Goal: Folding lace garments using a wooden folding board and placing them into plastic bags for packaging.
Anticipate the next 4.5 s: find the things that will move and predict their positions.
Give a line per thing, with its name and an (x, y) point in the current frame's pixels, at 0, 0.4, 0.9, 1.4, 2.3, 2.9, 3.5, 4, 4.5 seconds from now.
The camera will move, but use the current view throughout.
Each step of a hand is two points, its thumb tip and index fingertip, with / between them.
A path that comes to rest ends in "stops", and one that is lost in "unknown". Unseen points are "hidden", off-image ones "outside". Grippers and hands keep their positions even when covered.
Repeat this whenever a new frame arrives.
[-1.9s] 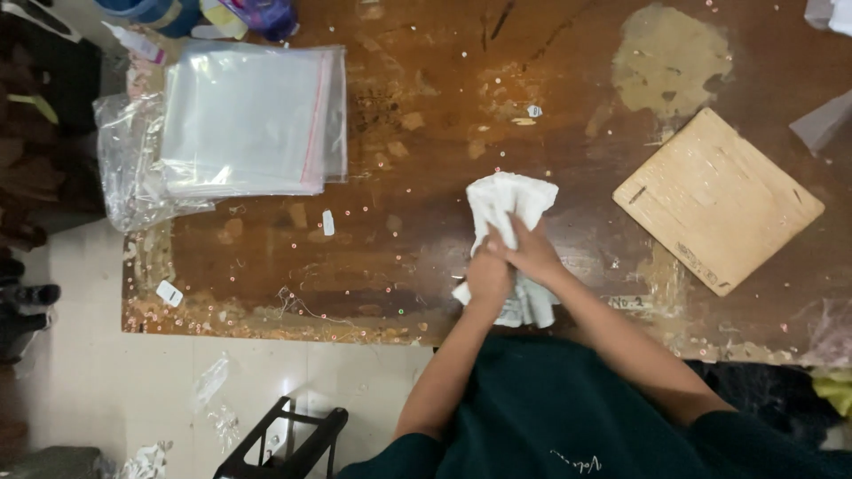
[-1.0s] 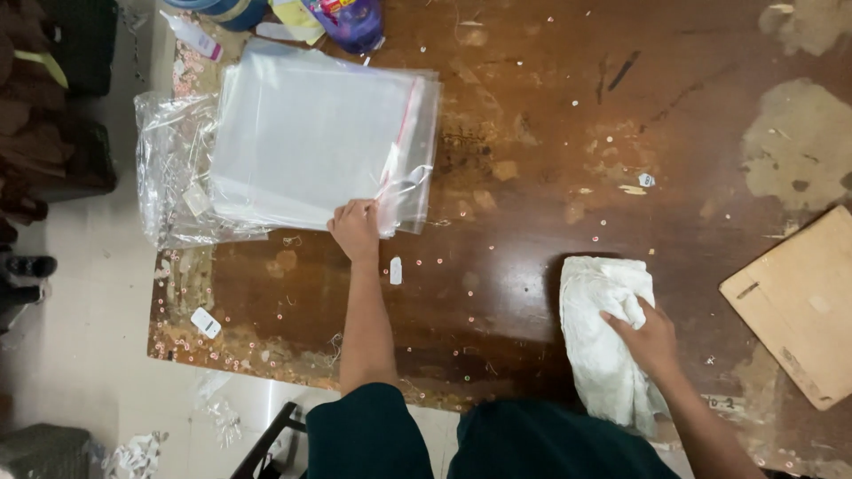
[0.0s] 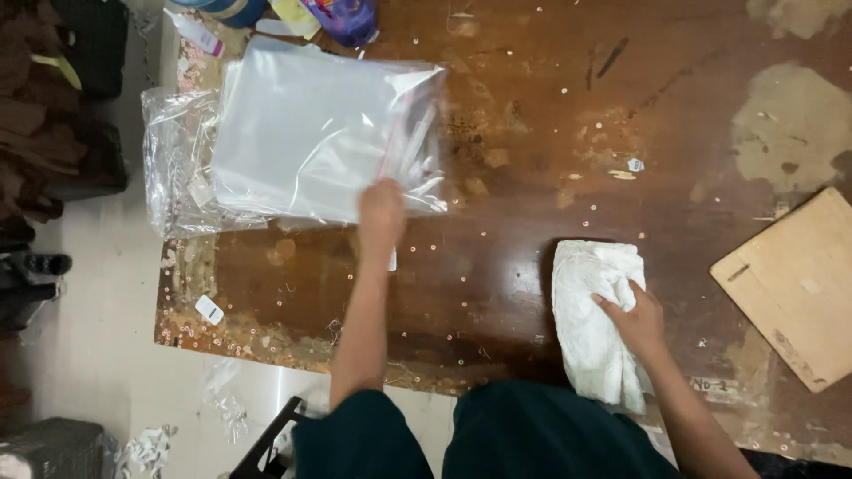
white folded lace garment: (598, 319) (679, 368) (783, 422) (722, 437) (686, 390) (679, 358) (679, 338) (693, 354) (687, 349)
clear plastic bag: (339, 136) (504, 304) (541, 313) (624, 327) (690, 317) (664, 325) (657, 307) (670, 316) (674, 315)
clear plastic bag: (343, 138) (443, 191) stops
left hand: (399, 197)/(400, 201) (537, 358)/(533, 353) (626, 358)/(618, 321) (671, 374)/(689, 363) (649, 369)/(630, 333) (647, 394)/(624, 357) (650, 324)/(634, 287) (659, 330)/(642, 292) (666, 412)/(688, 375)
right hand: (599, 298)/(621, 286) (677, 339)/(695, 333) (771, 393)/(795, 379) (683, 400)/(677, 369) (704, 355)/(720, 333) (661, 343)/(686, 317) (651, 321)/(700, 288) (627, 408)/(623, 377) (665, 405)/(698, 366)

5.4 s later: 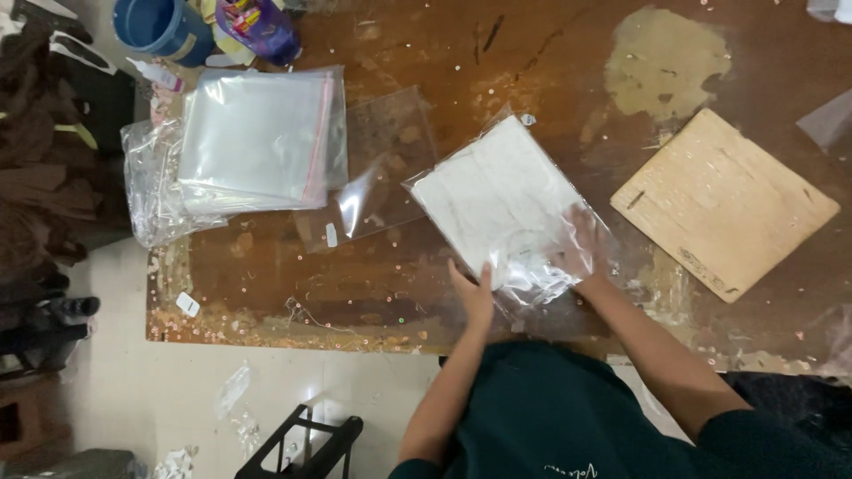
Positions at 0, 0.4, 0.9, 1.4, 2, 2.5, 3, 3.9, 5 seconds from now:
white folded lace garment: (503, 202) (558, 186) (597, 205) (559, 210) (555, 209) (554, 207) (552, 210) (544, 230) hidden
clear plastic bag: (509, 210) (559, 195) (594, 218) (560, 215) (556, 211) (556, 216) (552, 215) (544, 227) hidden
left hand: (499, 265)/(469, 253) (571, 246)/(557, 209) (518, 274)/(518, 236) (504, 294)/(498, 281) (499, 280)/(510, 290) (481, 292)/(485, 270) (487, 305)/(490, 301) (517, 285)/(504, 270) (422, 264)/(428, 260)
right hand: (549, 246)/(561, 210) (543, 279)/(525, 268) (600, 285)/(603, 282) (537, 311)/(541, 305) (522, 319)/(527, 315) (774, 333)/(790, 338) (615, 305)/(615, 301) (585, 302)/(599, 274) (474, 59)/(484, 45)

